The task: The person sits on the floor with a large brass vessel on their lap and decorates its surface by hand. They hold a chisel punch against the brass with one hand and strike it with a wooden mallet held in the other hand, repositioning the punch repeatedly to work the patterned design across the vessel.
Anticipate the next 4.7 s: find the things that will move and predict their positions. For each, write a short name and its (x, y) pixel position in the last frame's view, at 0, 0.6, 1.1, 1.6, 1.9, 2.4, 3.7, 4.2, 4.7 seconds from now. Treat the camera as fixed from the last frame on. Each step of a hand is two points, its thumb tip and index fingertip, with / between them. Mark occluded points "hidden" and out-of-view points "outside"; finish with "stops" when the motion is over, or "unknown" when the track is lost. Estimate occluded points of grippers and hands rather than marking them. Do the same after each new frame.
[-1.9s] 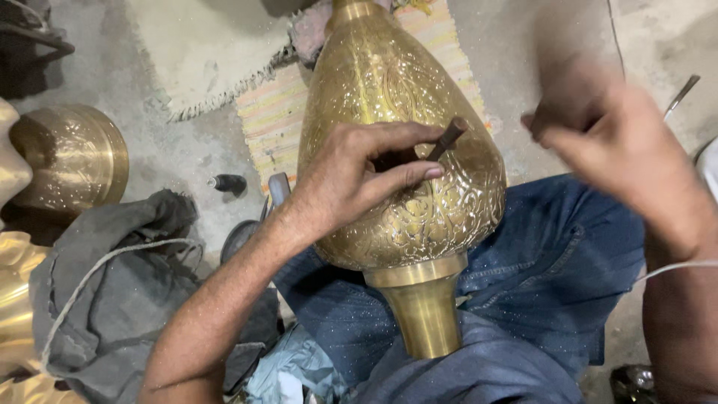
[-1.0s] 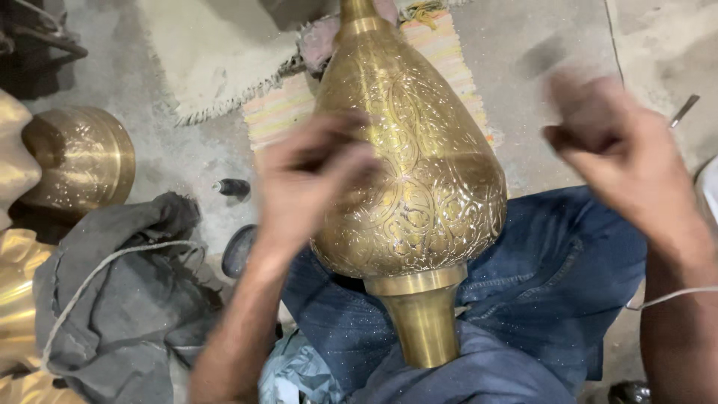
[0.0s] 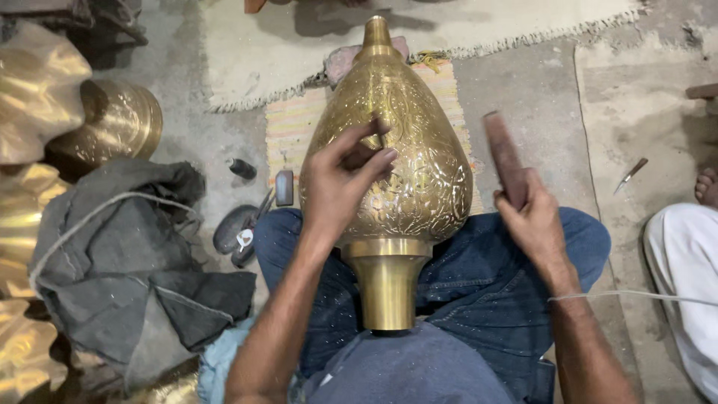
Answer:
metal chisel punch: (381, 140) (411, 131) (410, 128) (412, 126) (413, 126) (414, 126) (420, 128) stops
wooden mallet stick: (507, 163) (465, 105) (525, 64) (512, 64) (508, 72) (506, 85) (477, 118) stops
left hand: (387, 158)/(381, 129) (412, 148)/(408, 125) (416, 148)/(410, 127) (415, 147)/(408, 123) (415, 147)/(410, 123) (416, 147)/(412, 120) (420, 147)/(419, 123) stops
right hand: (491, 191)/(507, 178) (484, 136)/(484, 102) (482, 83)/(501, 61) (486, 108)/(498, 87) (487, 110)/(497, 94) (487, 122)/(500, 110) (496, 140)/(502, 119) (495, 140)/(505, 124) (494, 141)/(501, 125)

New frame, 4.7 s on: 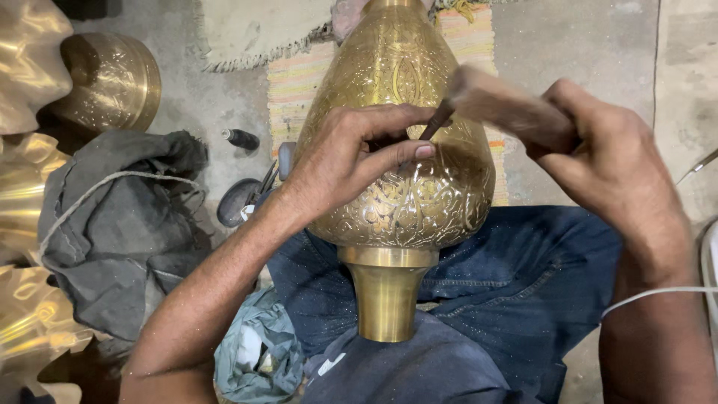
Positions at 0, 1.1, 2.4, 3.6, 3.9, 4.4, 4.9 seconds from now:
metal chisel punch: (432, 127) (433, 130) (438, 135) (441, 142) (445, 141) stops
wooden mallet stick: (514, 110) (598, 83) (518, 127) (524, 141) (568, 129) (612, 131) (612, 127)
left hand: (427, 155)/(435, 117) (423, 159)/(434, 125) (425, 160)/(440, 127) (426, 165)/(445, 134) stops
right hand: (528, 138)/(540, 117) (534, 136)/(544, 126) (534, 144)/(550, 132) (542, 142)/(558, 135) (545, 145)/(555, 135) (540, 145)/(552, 149) (542, 147)/(556, 148)

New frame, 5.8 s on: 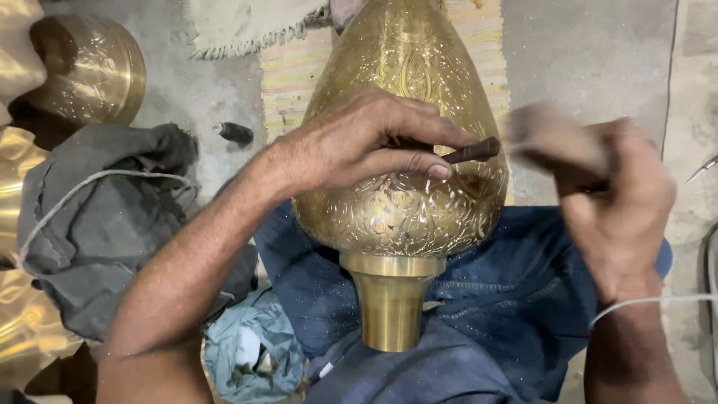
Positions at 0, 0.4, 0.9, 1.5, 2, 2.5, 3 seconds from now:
metal chisel punch: (466, 154) (463, 156) (464, 159) (457, 155) (286, 188) (459, 125) (460, 138)
wooden mallet stick: (563, 148) (550, 151) (563, 161) (545, 158) (409, 105) (542, 150) (548, 116)
left hand: (440, 180)/(468, 147) (441, 176)/(468, 144) (441, 181)/(470, 150) (436, 172)/(471, 144) (299, 189)/(294, 155) (446, 158)/(460, 111) (444, 165)/(459, 126)
right hand: (563, 152)/(580, 148) (560, 156)/(582, 154) (570, 163)/(592, 159) (564, 160)/(581, 143) (408, 176)/(465, 97) (520, 194)/(558, 159) (544, 160)/(572, 115)

